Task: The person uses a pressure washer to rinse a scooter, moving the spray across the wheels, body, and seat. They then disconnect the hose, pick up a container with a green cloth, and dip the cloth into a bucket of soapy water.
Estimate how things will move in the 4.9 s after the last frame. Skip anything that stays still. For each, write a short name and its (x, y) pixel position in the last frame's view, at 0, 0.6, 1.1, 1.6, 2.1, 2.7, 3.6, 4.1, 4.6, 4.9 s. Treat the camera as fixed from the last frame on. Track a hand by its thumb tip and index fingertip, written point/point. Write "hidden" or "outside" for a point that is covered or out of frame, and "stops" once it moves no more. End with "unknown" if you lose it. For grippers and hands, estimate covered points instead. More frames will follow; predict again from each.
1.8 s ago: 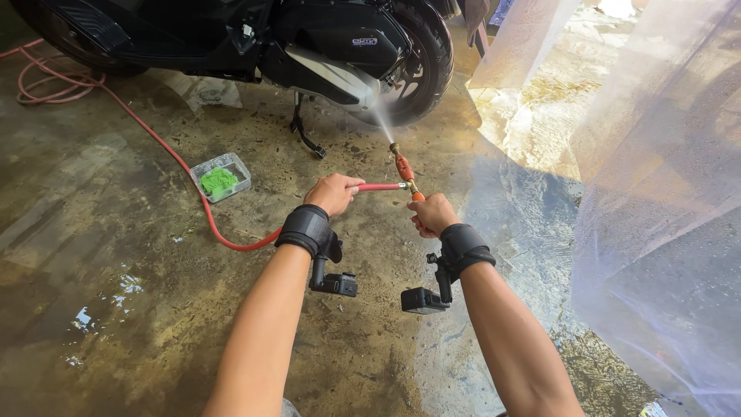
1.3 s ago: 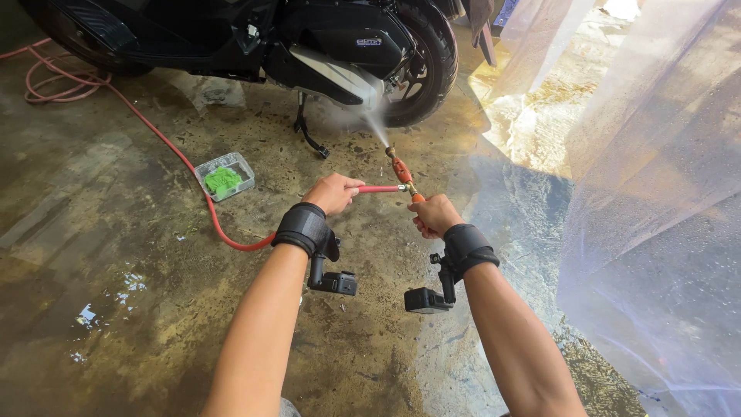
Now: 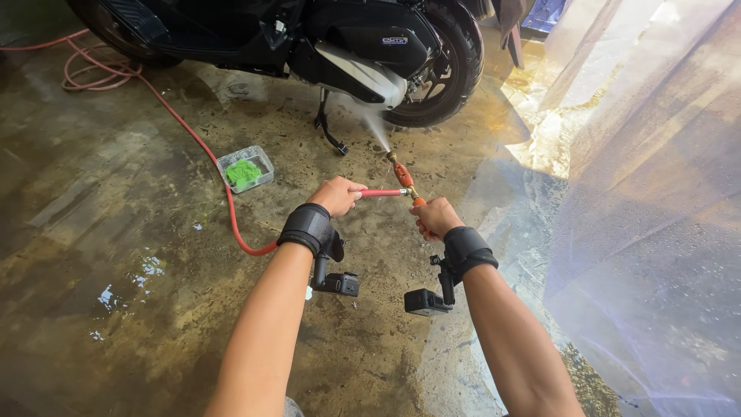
orange and brass spray gun: (404, 177) (432, 171) (459, 154) (473, 148) (483, 168) (463, 188) (406, 179) (393, 174) (392, 173) (381, 179)
red hose: (377, 192) (400, 187) (422, 175) (435, 171) (446, 186) (434, 200) (380, 195) (366, 192) (367, 192) (356, 198)
left hand: (358, 195)/(365, 189) (379, 189)/(388, 182) (402, 177)/(408, 171) (414, 173)/(420, 167) (427, 185)/(434, 179) (415, 197)/(422, 193) (361, 195)/(369, 189) (346, 194)/(354, 186) (348, 195)/(355, 188) (337, 201)/(345, 195)
right hand: (410, 208)/(417, 215) (431, 205)/(439, 219) (456, 194)/(462, 203) (468, 189)/(474, 200) (477, 203)/(483, 219) (462, 218)/(470, 232) (411, 209)/(420, 222) (398, 205)/(406, 216) (399, 205)/(404, 215) (388, 212)/(396, 224)

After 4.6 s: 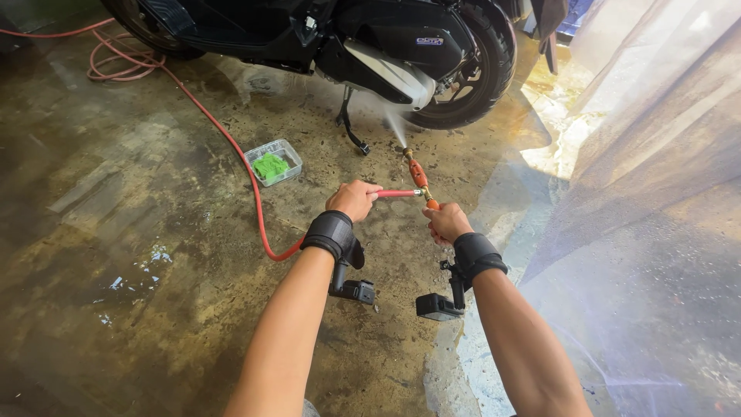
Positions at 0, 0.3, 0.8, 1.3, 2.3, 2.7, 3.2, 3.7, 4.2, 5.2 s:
orange and brass spray gun: (418, 175) (406, 180) (406, 191) (396, 197) (372, 200) (360, 203) (372, 201) (377, 201) (408, 204) (416, 210)
red hose: (393, 193) (381, 199) (381, 218) (375, 227) (359, 237) (349, 239) (358, 237) (361, 238) (389, 236) (393, 237)
left hand: (374, 196)/(381, 189) (362, 201)/(369, 195) (368, 224)/(371, 219) (358, 231)/(363, 228) (344, 245)/(348, 238) (335, 248)/(338, 241) (341, 246)/(346, 239) (348, 246)/(352, 239) (374, 241)/(379, 236) (377, 239)/(382, 235)
right hand: (423, 207)/(428, 218) (411, 214)/(419, 226) (413, 232)/(426, 231) (403, 240)/(416, 237) (389, 243)/(399, 237) (379, 244)/(388, 236) (389, 244)/(400, 237) (393, 244)/(404, 239) (420, 247)/(431, 243) (424, 250)/(435, 250)

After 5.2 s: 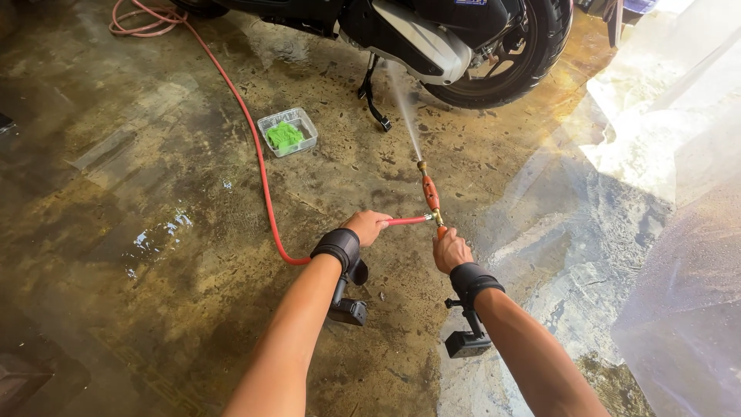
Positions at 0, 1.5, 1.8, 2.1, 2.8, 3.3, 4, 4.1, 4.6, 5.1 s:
orange and brass spray gun: (431, 195) (425, 200) (422, 202) (422, 198) (424, 189) (442, 191) (479, 199) (487, 195) (493, 180) (494, 179)
red hose: (403, 221) (400, 224) (397, 226) (397, 223) (399, 219) (413, 218) (443, 215) (450, 211) (449, 197) (449, 194)
left hand: (385, 222)/(392, 218) (382, 227)/(388, 224) (380, 228)/(385, 224) (379, 226)/(384, 222) (382, 223)/(386, 217) (393, 220)/(399, 217) (424, 213)/(430, 212) (430, 206)/(436, 204) (427, 193)/(433, 190) (426, 187)/(433, 186)
right hand: (435, 238)/(448, 240) (432, 239)/(444, 240) (430, 242)/(444, 241) (430, 238)/(444, 240) (432, 233)/(446, 230) (444, 235)/(459, 237) (468, 243)/(486, 246) (473, 240)/(491, 244) (475, 228)/(495, 231) (474, 225)/(495, 229)

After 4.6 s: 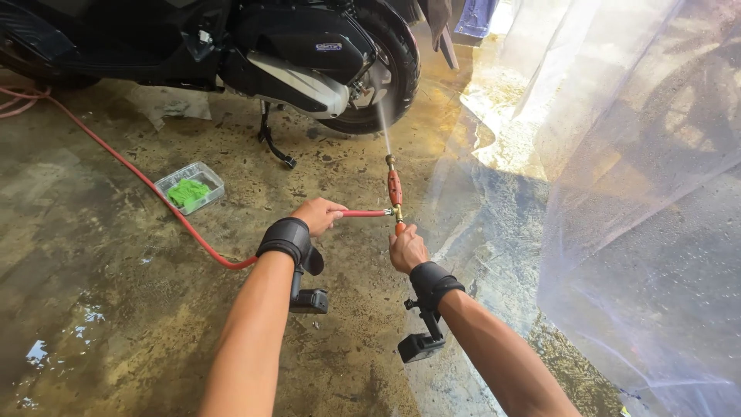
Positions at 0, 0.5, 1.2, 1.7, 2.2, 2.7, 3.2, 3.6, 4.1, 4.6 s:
orange and brass spray gun: (395, 190) (396, 189) (393, 192) (365, 192) (342, 192) (456, 98) (603, 22) (584, 22) outside outside
red hose: (361, 213) (359, 211) (359, 213) (332, 222) (310, 223) (433, 106) (580, 25) (556, 36) (549, 2) outside
left hand: (340, 215)/(346, 210) (337, 210)/(344, 207) (338, 213)/(344, 209) (314, 229)/(293, 261) (283, 226)/(260, 272) (396, 103)/(364, 187) (553, 7)/(488, 89) (529, 38)/(518, 79) (529, 4)/(521, 40) outside/(528, 20)
right hand: (391, 236)/(409, 234) (389, 233)/(409, 232) (389, 234)/(406, 236) (371, 234)/(386, 234) (363, 225)/(377, 231) (505, 126)/(527, 140) (659, 47)/(672, 66) (624, 38)/(635, 49) outside outside

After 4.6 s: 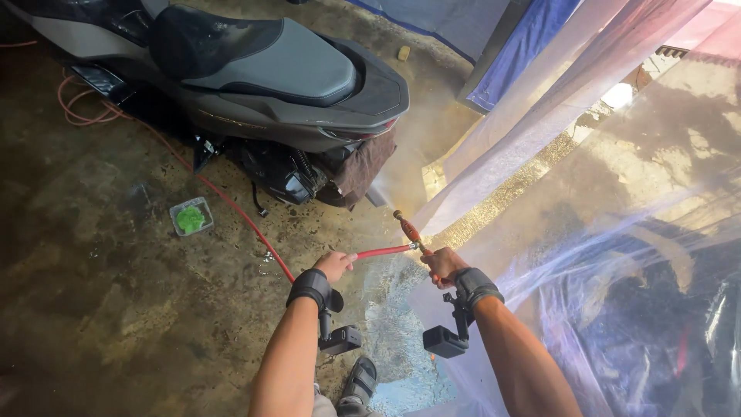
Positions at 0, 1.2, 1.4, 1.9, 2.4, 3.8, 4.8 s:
orange and brass spray gun: (411, 233) (370, 217) (360, 226) (336, 257) (353, 263) (349, 249) (346, 243)
red hose: (379, 251) (329, 241) (318, 247) (294, 273) (300, 275) (290, 258) (296, 254)
left hand: (357, 256)/(347, 271) (300, 244)/(294, 259) (289, 249)/(280, 264) (262, 273)/(255, 287) (261, 273)/(254, 283) (251, 253)/(247, 263) (263, 250)/(256, 259)
right hand: (421, 257)/(425, 266) (378, 245)/(388, 260) (367, 258)/(376, 260) (344, 285)/(353, 302) (354, 305)/(361, 310) (351, 285)/(362, 298) (346, 282)/(362, 286)

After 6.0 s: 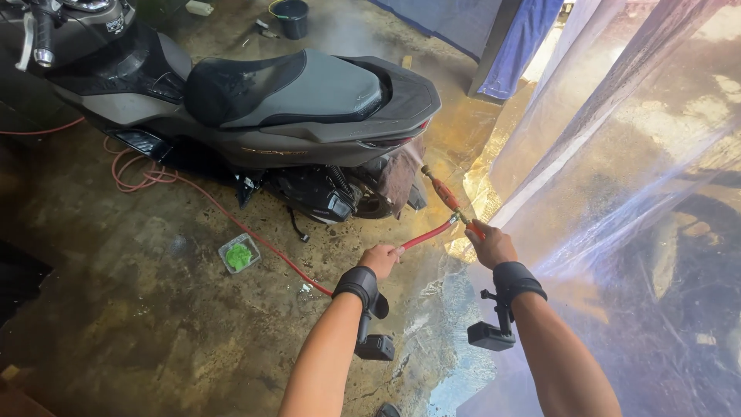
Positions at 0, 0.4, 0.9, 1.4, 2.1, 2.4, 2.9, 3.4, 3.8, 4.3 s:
orange and brass spray gun: (447, 196) (436, 217) (439, 209) (460, 206) (465, 210) (457, 209) (449, 210) (414, 227) (383, 226) (307, 224)
red hose: (421, 239) (418, 254) (417, 248) (429, 249) (430, 248) (422, 251) (416, 251) (389, 264) (359, 266) (283, 263)
left hand: (403, 249)/(396, 261) (397, 265)/(387, 280) (395, 258)/(387, 273) (403, 256)/(398, 269) (406, 256)/(400, 266) (396, 258)/(395, 265) (391, 259)/(389, 269) (364, 274)/(363, 283) (334, 279)/(335, 288) (255, 277)/(261, 283)
right hand: (467, 230)/(474, 221) (459, 247)/(464, 240) (462, 243)/(468, 235) (481, 245)/(479, 243) (477, 257)/(487, 255) (475, 247)/(474, 257) (468, 246)/(465, 258) (433, 256)/(436, 270) (401, 255)/(406, 268) (324, 252)/(334, 266)

